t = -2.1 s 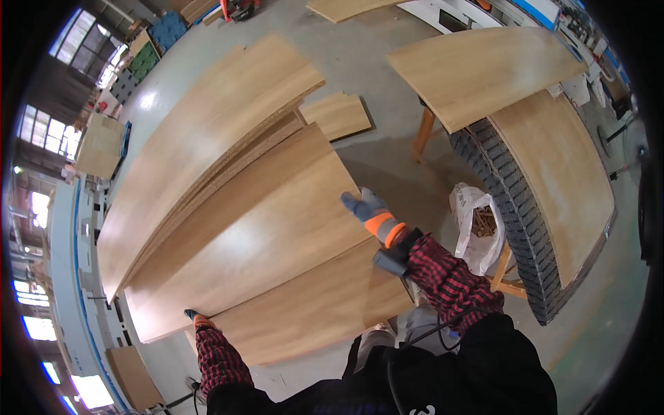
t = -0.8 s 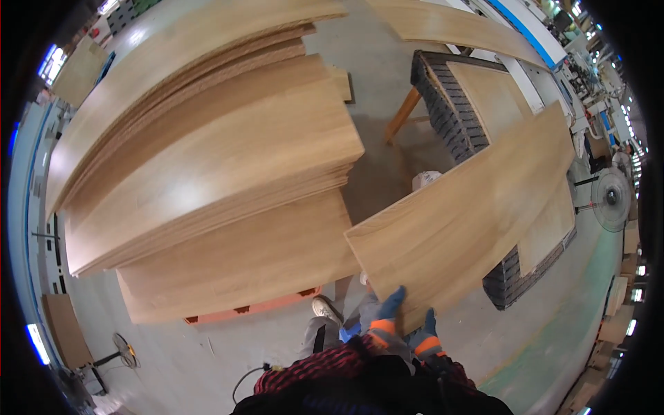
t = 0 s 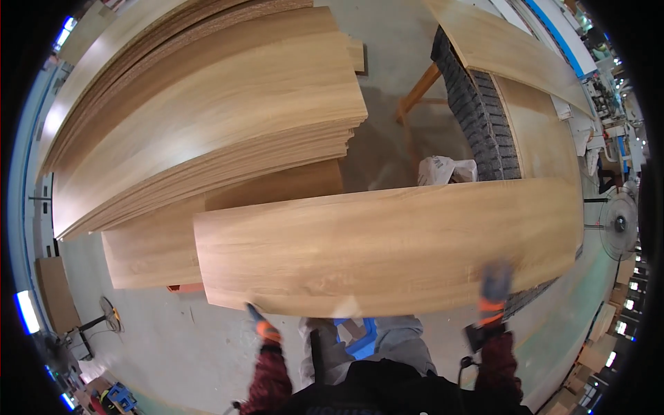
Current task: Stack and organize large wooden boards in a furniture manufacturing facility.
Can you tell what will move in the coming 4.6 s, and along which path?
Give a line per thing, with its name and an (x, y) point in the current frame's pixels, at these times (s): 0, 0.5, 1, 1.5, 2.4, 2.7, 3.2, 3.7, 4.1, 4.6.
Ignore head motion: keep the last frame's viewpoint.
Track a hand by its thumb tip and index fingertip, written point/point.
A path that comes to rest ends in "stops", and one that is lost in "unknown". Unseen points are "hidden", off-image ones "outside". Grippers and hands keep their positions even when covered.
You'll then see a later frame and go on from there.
long light wooden board: (399, 249) (411, 250) (319, 256) (251, 218) (218, 230) stops
long light wooden board: (514, 54) (514, 54) (514, 54) (514, 54) (514, 54) (514, 54) (537, 143) (470, 264) (438, 270) (402, 286)
left hand: (250, 303)/(252, 304) (331, 309)/(348, 297) (205, 305)/(225, 297) (217, 253)/(216, 272) (302, 247)/(271, 240) (291, 257)/(261, 253) (299, 250)/(269, 244) (386, 293)/(396, 273) (332, 299)/(331, 284) (274, 311)/(286, 294)
right hand: (492, 266)/(501, 261) (568, 225)/(557, 235) (464, 258)/(462, 262) (359, 247)/(363, 242) (398, 202)/(398, 214) (492, 128)/(473, 140) (521, 188)/(514, 175) (384, 321)/(372, 304) (512, 278)/(517, 271) (553, 263)/(563, 263)

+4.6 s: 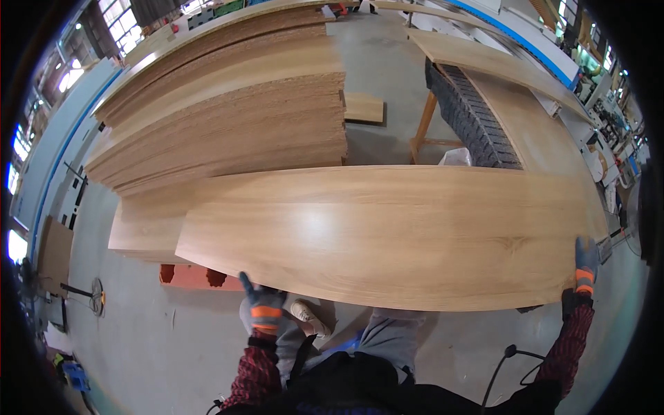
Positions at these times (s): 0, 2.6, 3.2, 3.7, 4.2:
long light wooden board: (389, 237) (224, 228) stops
long light wooden board: (503, 68) (460, 87) (361, 222) (374, 202) (359, 246)
left hand: (246, 276)/(266, 265) (331, 314)/(328, 318) (415, 279)/(407, 269) (370, 243)/(369, 225) (227, 273)/(243, 261)
right hand: (579, 241)/(591, 241) (466, 101)/(453, 106) (412, 244)/(416, 235) (563, 195)/(561, 184) (591, 239)/(600, 235)

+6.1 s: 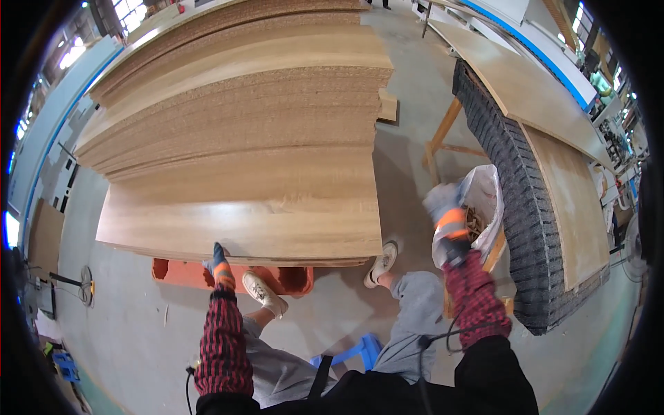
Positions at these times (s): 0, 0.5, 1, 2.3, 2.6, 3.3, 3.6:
long light wooden board: (239, 213) (209, 227) (209, 227) (209, 227) hidden hidden hidden
long light wooden board: (529, 88) (569, 147) (522, 210) (300, 250) (235, 219) (272, 192) (272, 192)
left hand: (217, 241)/(209, 246) (301, 299)/(300, 301) (446, 289)/(448, 278) (150, 268)/(165, 255) (214, 250)/(219, 250) (228, 250)/(237, 253) (305, 304)/(308, 310)
right hand: (435, 217)/(442, 202) (529, 173)/(520, 169) (397, 319)/(371, 329) (526, 277)/(520, 279) (405, 249)/(413, 247) (402, 234)/(404, 235) (508, 167)/(492, 159)

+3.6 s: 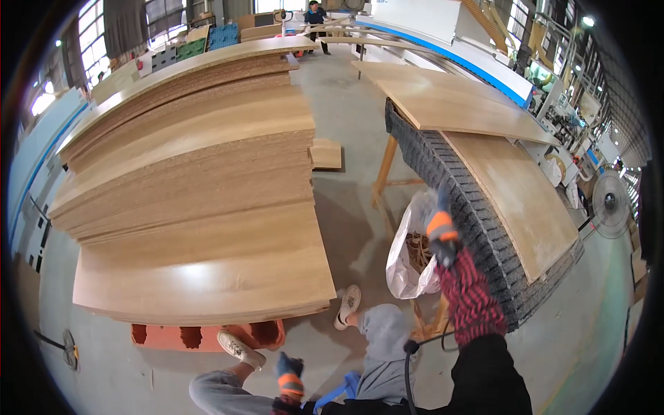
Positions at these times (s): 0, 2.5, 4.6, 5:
long light wooden board: (456, 102) (344, 309) (195, 315) (195, 315)
long light wooden board: hidden (472, 109) (480, 236) (437, 246)
left hand: (294, 350)/(299, 356) (210, 338)/(226, 327) (427, 298)/(435, 304) (355, 301)/(365, 294)
right hand: (454, 197)/(441, 194) (542, 277)/(546, 285) (410, 293)/(387, 301) (519, 256)/(521, 252)

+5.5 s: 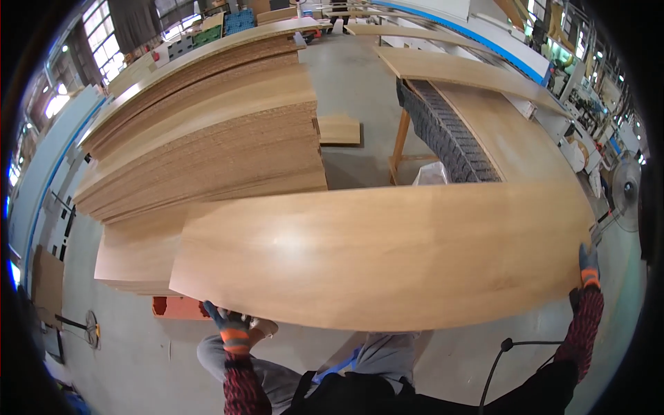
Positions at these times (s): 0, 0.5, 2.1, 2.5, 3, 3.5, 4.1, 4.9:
long light wooden board: (379, 254) (320, 267) (206, 231) (206, 231) (206, 231) (206, 231) (206, 231) hidden
long light wooden board: (472, 73) (472, 73) (472, 73) (472, 92) (462, 152) (386, 234) (328, 265) (210, 238)
left hand: (210, 304)/(229, 293) (183, 296)/(192, 288) (195, 266)/(197, 280) (196, 267)/(198, 283) (200, 263)/(192, 283) (351, 308)/(345, 289) (209, 322)/(223, 308) (211, 267)/(205, 281)
right hand: (583, 246)/(590, 246) (550, 260)/(551, 266) (455, 168)/(451, 163) (442, 134)/(432, 135) (422, 219)/(407, 218) (354, 298)/(346, 282) (560, 238)/(565, 245) (334, 241)/(345, 237)

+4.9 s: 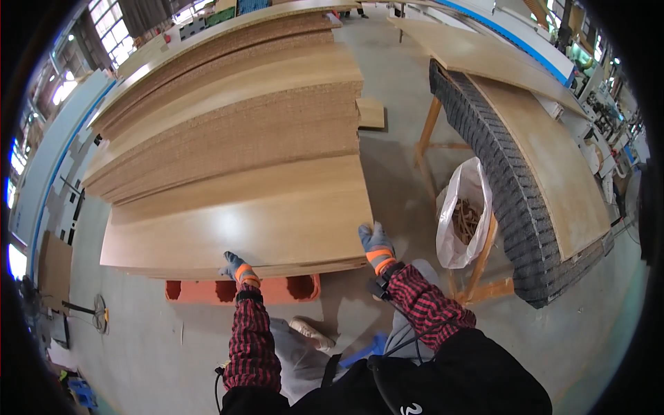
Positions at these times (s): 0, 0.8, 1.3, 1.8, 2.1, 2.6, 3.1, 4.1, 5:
long light wooden board: (493, 60) (506, 78) (523, 185) (475, 202) (435, 235) (346, 254) (228, 214) (237, 216) (237, 216)
long light wooden board: hidden hidden (527, 68) (527, 68) (527, 68) (527, 68) (527, 68) (493, 48) (523, 81)
left hand: (234, 250)/(227, 264) (222, 249)/(216, 267) (381, 265)/(370, 253) (384, 242)/(387, 232) (248, 263)/(253, 253) (152, 280)/(162, 274) (212, 262)/(214, 247) (205, 240)/(198, 258) (205, 245)/(196, 268)
right hand: (370, 226)/(380, 223) (501, 97)/(489, 98) (481, 239)/(469, 234) (550, 237)/(549, 236) (602, 256)/(608, 258) (558, 262)/(560, 271) (376, 234)/(387, 230) (469, 64)/(462, 79) (494, 103)/(484, 106)

